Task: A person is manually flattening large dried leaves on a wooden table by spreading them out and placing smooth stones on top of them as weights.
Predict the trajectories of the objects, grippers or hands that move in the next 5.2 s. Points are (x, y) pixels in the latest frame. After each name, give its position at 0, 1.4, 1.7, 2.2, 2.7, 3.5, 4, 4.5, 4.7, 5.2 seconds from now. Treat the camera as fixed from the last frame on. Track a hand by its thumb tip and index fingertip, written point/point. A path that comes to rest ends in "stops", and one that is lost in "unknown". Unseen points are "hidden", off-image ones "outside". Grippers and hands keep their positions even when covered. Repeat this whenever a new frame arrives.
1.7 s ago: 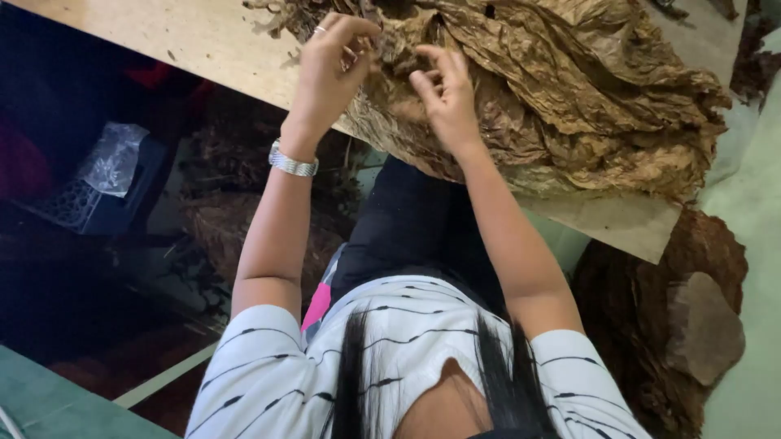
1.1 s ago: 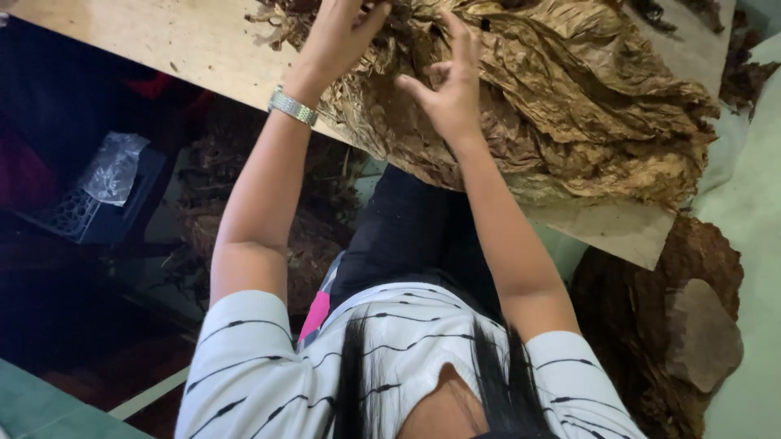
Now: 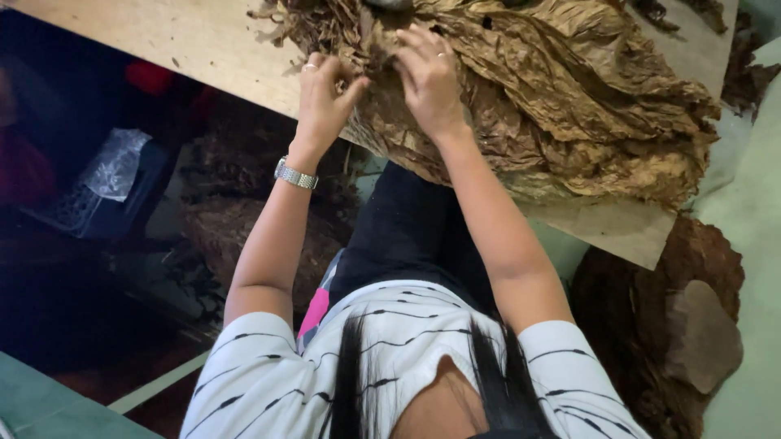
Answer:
small oval grey-brown stone: hidden (463, 127) (463, 127) (463, 127) (455, 124) (522, 126) (483, 92) (490, 97) stops
large golden-brown dried leaf: (555, 79) (567, 81) (557, 76) (560, 69) (563, 71) (542, 92) (539, 73) (537, 77) (539, 70) (537, 69)
left hand: (366, 77)/(350, 77) (351, 70)/(364, 72) (429, 60)/(449, 49) (458, 77)/(488, 61) (479, 68)/(486, 68) (461, 108)/(465, 106) (459, 113)/(465, 107) (464, 102)/(470, 104) (467, 102)/(475, 103) (458, 115)/(461, 114)
right hand: (405, 60)/(393, 43) (395, 118)/(395, 88) (419, 108)/(414, 92) (496, 89)/(495, 85) (450, 131)/(462, 100) (523, 123)/(536, 88) (471, 92)/(500, 61) (511, 132)/(511, 136) (519, 136)/(517, 138) (528, 159)/(523, 152)

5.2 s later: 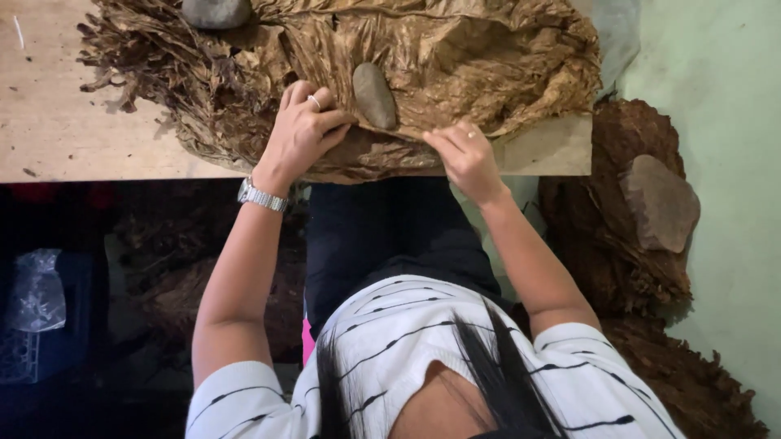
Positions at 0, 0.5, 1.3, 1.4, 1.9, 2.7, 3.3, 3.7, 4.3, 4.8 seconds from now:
dark green stone: hidden hidden hidden hidden hidden hidden (618, 20) (545, 31) (515, 28) (527, 42)
large golden-brown dried leaf: (403, 49) (421, 6) (408, 22) (412, 18) (420, 16) outside (402, 21) (398, 10) (405, 21) (399, 15)
left hand: (350, 122)/(352, 120) (423, 33)/(424, 15) (453, 74)/outside (455, 69)/outside (542, 68)/(545, 49) outside (539, 99)/(562, 36) outside (463, 35)/outside (459, 28)/outside
right hand: (433, 137)/(426, 133) (510, 2)/outside outside outside (611, 65)/(609, 67) (510, 19)/outside outside (555, 13)/outside outside outside

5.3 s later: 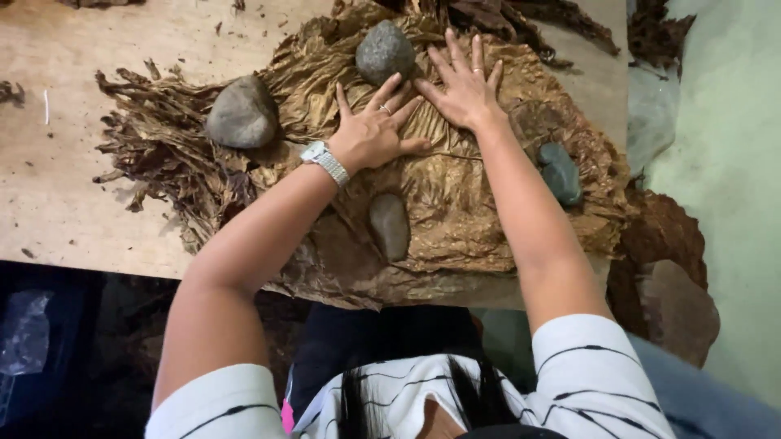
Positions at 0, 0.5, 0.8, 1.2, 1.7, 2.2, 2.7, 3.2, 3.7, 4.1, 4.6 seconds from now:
round speckled grey stone: (384, 52) (378, 55) (379, 48) (432, 85) (426, 62) (427, 60) (427, 63) (429, 64) (430, 61) (425, 64) (422, 62)
large golden-brown dried leaf: (433, 155) (417, 158) (415, 157) (406, 155) (396, 158) (402, 145) (403, 149) (401, 155) (405, 146) stops
left hand: (432, 141)/(422, 92) (379, 124)/(357, 83) (381, 126)/(343, 73) (382, 129)/(326, 65) (305, 94)/(307, 105) (344, 56)/(340, 25) (331, 77)/(321, 59) (310, 72)/(318, 78) (360, 79)/(355, 64) (368, 80)/(360, 52) (387, 97)/(383, 61)
right hand: (420, 82)/(431, 45) (371, 60)/(386, 24) (358, 70)/(364, 21) (416, 109)/(419, 57) (405, 75)/(416, 32) (408, 74)/(417, 32) (408, 76)/(422, 34) (408, 78)/(426, 32) (410, 75)/(421, 34) (396, 82)/(415, 34) (399, 80)/(415, 33)

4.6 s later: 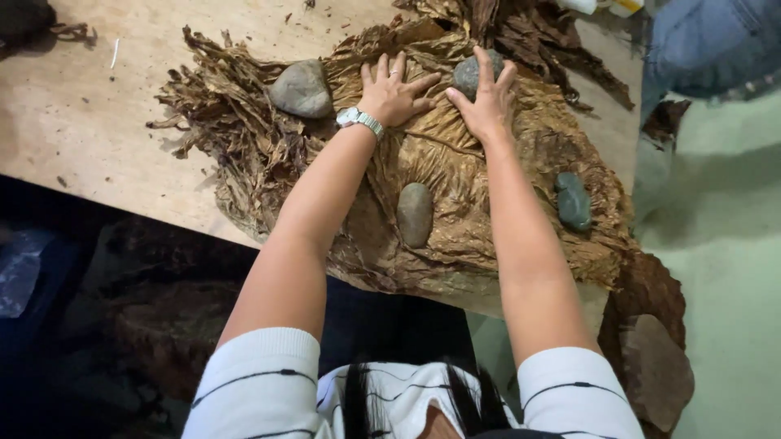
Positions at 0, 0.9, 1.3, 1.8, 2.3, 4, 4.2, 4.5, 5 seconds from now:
large golden-brown dried leaf: (447, 146) (460, 156) stops
large crumpled tan dried leaf: hidden hidden hidden hidden outside hidden hidden (461, 18) (417, 56)
dark reddish-brown dried leaf: (483, 15) (483, 15) outside (496, 4) (512, 9) outside outside hidden hidden
left hand: (438, 101)/(439, 71) (437, 100)/(437, 70) (436, 103)/(436, 73) (437, 103)/(437, 72) (440, 101)/(438, 71) (435, 96)/(435, 68) (436, 98)/(436, 71) (428, 59)/(429, 62) (405, 50)/(401, 23)
right hand: (451, 89)/(474, 51) (470, 46)/(486, 22) (475, 16)/(479, 8) (484, 37)/(522, 3) outside unknown

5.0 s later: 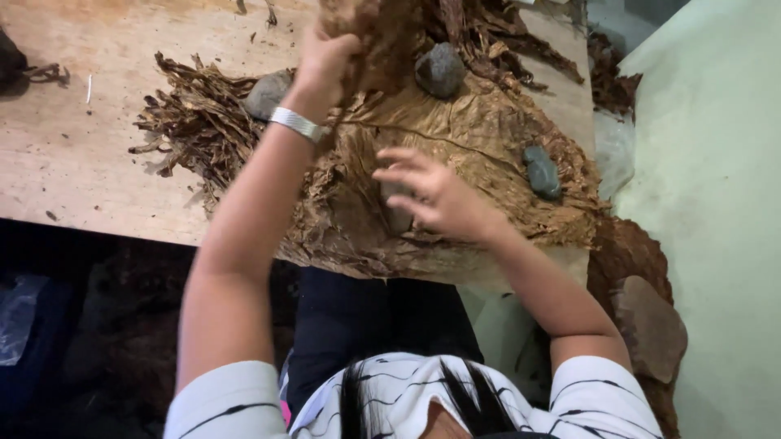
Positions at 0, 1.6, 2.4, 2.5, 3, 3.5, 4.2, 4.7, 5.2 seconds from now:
large smooth grey stone: (270, 96) (270, 96) (270, 96) (270, 96) (270, 96) (267, 105) (360, 75) (350, 101) (276, 121)
large crumpled tan dried leaf: (372, 43) hidden (438, 151) (433, 153) (402, 149) (393, 147) (383, 156) (392, 151) (386, 122)
right hand: (388, 200)/(373, 176) (474, 167)/(479, 160) (368, 131)/(356, 118) (366, 125)/(367, 122) (354, 103)/(346, 103) (248, 115)/(249, 89) (375, 50)/(350, 39) (368, 88)/(352, 66) (267, 141)/(255, 96)

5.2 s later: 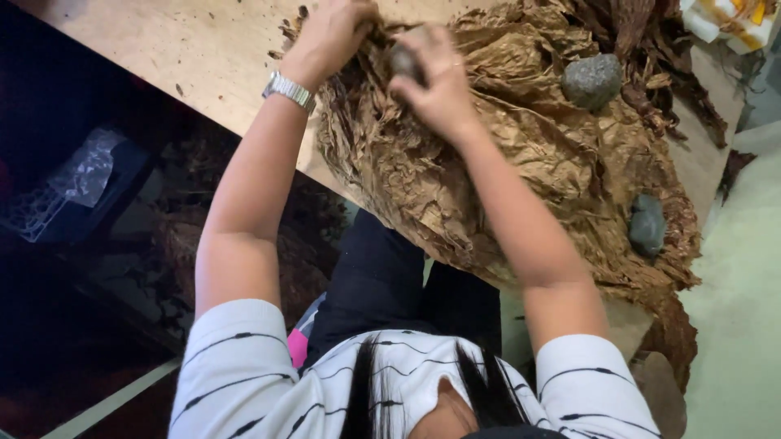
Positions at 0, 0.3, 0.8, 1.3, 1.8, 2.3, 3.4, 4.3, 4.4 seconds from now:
small oval grey-brown stone: (497, 199) (497, 199) (497, 199) (497, 199) (497, 199) (505, 188) stops
round speckled grey stone: (592, 80) (592, 80) (592, 80) hidden hidden hidden hidden (579, 72) (574, 74)
large crumpled tan dried leaf: (525, 104) (534, 109) (554, 135) (554, 135) (562, 168) (581, 155) (557, 164) (564, 145) (568, 142)
left hand: (368, 26)/(378, 19) (366, 24)/(380, 14) (419, 192)/(410, 131) (367, 159)/(372, 125) (446, 171)/(468, 157) (501, 137)/(512, 133) (480, 219)/(473, 217) (532, 105)/(533, 99) (541, 97)/(541, 92)
right hand: (395, 78)/(404, 28) (393, 93)/(395, 43) (400, 100)/(394, 53) (469, 126)/(467, 105) (555, 223)/(550, 219) (490, 193)/(526, 163) (495, 193)/(524, 158) (566, 75)/(601, 39) (561, 77)/(591, 45)

